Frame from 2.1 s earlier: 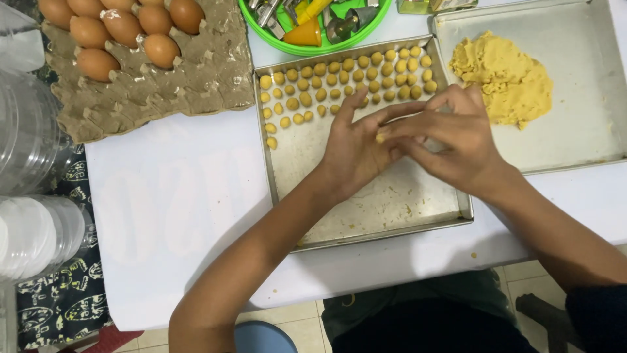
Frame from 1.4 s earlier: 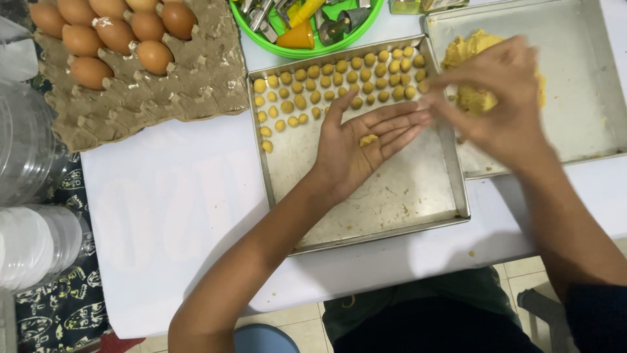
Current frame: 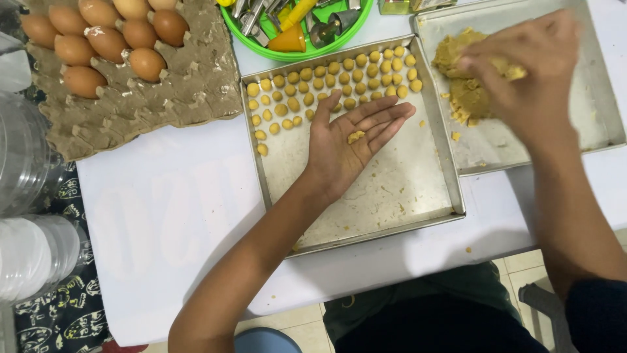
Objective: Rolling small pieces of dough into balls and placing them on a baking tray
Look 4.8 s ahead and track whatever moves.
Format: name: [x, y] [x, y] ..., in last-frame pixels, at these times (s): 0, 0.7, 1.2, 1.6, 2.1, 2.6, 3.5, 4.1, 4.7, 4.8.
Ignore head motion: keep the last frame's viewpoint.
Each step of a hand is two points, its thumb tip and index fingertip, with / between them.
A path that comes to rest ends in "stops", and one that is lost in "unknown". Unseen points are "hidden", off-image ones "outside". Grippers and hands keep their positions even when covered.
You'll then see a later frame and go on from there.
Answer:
small yellow dough ball: [356, 136] [360, 132] [364, 129] [362, 130] [360, 132] [362, 128] [365, 122] [355, 146] [393, 81] [371, 93]
left hand: [340, 89]/[395, 102] [324, 87]/[397, 99] [330, 87]/[404, 98] [325, 86]/[401, 97] [322, 84]/[398, 91] [331, 86]/[406, 102] [332, 84]/[404, 99] [324, 86]/[397, 98] [383, 114]/[430, 127] [398, 140]/[447, 150]
right hand: [456, 51]/[461, 58] [355, 165]/[353, 146] [365, 159]/[360, 113] [368, 186]/[349, 126] [396, 172]/[373, 136] [368, 190]/[346, 140] [399, 158]/[369, 105] [358, 157]/[360, 137] [399, 86]/[403, 74] [381, 99]/[379, 84]

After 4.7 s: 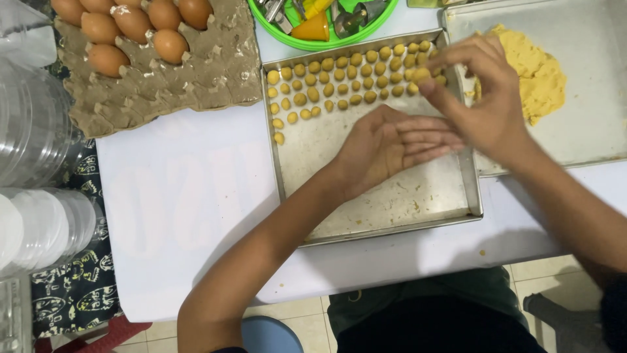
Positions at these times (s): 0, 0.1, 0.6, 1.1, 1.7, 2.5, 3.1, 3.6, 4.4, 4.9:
small yellow dough ball: [421, 76] [398, 86] [293, 135] stops
small yellow dough lump: hidden hidden hidden hidden hidden hidden hidden hidden [523, 56] [385, 144]
left hand: [405, 109]/[452, 126] [420, 137]/[470, 149] [420, 166]/[476, 187] [421, 158]/[478, 185] [403, 142]/[466, 146] [402, 139]/[461, 137] [402, 137]/[460, 137] [401, 137]/[460, 135] [384, 99]/[439, 104] [383, 93]/[438, 106]
right hand: [424, 82]/[430, 69] [405, 94]/[404, 79] [298, 135]/[290, 129] [312, 107]/[297, 112] [507, 70]/[522, 43] [536, 58]/[538, 45] [535, 57]/[543, 54] [537, 59]/[549, 59] [521, 51]/[523, 49] [395, 143]/[398, 144]

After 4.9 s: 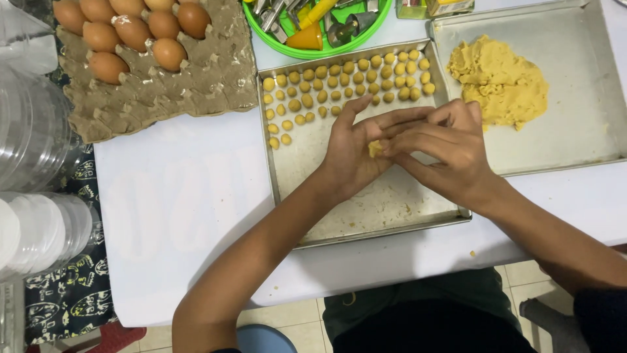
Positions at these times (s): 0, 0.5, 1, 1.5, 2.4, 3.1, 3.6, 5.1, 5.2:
small yellow dough lump: [375, 148] [364, 142] [357, 140] stops
left hand: [373, 99]/[426, 112] [349, 89]/[409, 98] [342, 90]/[399, 93] [341, 89]/[397, 93] stops
right hand: [385, 148]/[388, 148] [435, 101]/[432, 93] [478, 85]/[486, 50] [490, 71]/[494, 62] [494, 75]/[506, 65] [505, 68]/[517, 51] [512, 74]/[522, 67] [524, 85]/[539, 80] [524, 87]/[536, 78]

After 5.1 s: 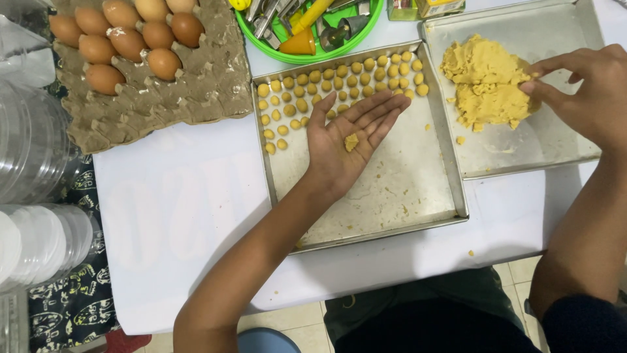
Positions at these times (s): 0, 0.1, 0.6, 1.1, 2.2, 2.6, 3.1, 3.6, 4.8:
tiny yellow dough bit: hidden hidden hidden hidden [537, 95] [538, 95] [538, 95] [540, 95] [539, 70]
right hand: [522, 82]/[537, 76] [522, 84]/[534, 75] [536, 90]/[542, 75] [537, 84]/[546, 80] [534, 100]/[544, 95] [533, 100]/[544, 95] [534, 100]/[544, 94] [535, 99]/[546, 93] [533, 76]/[554, 54]

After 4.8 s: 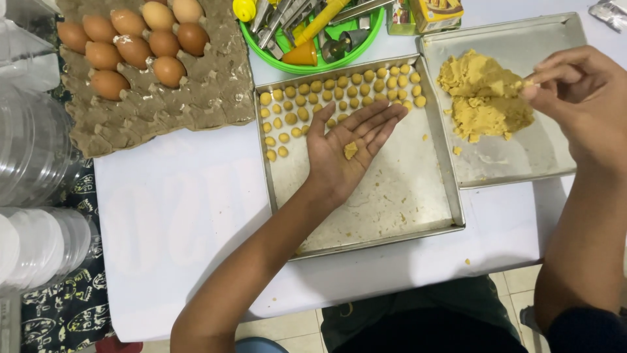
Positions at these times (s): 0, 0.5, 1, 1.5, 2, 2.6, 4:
small yellow dough lump: [350, 150] [355, 152] [362, 154] [364, 152] [363, 151] [364, 150] [354, 146]
tiny yellow dough bit: [527, 84] [414, 134] hidden hidden hidden hidden hidden
left hand: [336, 102]/[387, 104] [343, 103]/[395, 109] [354, 103]/[406, 114] [345, 103]/[400, 109] [346, 106]/[404, 110] [342, 105]/[400, 109] [337, 103]/[385, 107]
right hand: [521, 90]/[541, 70] [422, 130]/[417, 128] [381, 142]/[371, 145] [385, 135]/[377, 151] [382, 140]/[379, 147] [386, 140]/[387, 135] [460, 82]/[462, 63]

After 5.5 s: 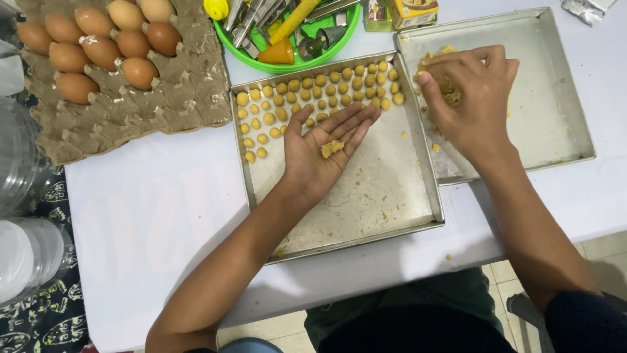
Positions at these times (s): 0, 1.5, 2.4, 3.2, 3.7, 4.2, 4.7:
small yellow dough lump: [332, 148] [343, 163] [347, 162] hidden hidden [348, 140] hidden
left hand: [313, 105]/[361, 108] [321, 103]/[384, 115] [323, 104]/[387, 117] [317, 103]/[385, 112] [308, 104]/[375, 111] [313, 101]/[381, 109] [304, 98]/[376, 104]
right hand: [419, 73]/[424, 79] [351, 158]/[339, 151] [352, 148]/[350, 152] [352, 168]/[349, 148] [342, 205]/[323, 161] [361, 177]/[342, 127] [377, 185]/[349, 150]

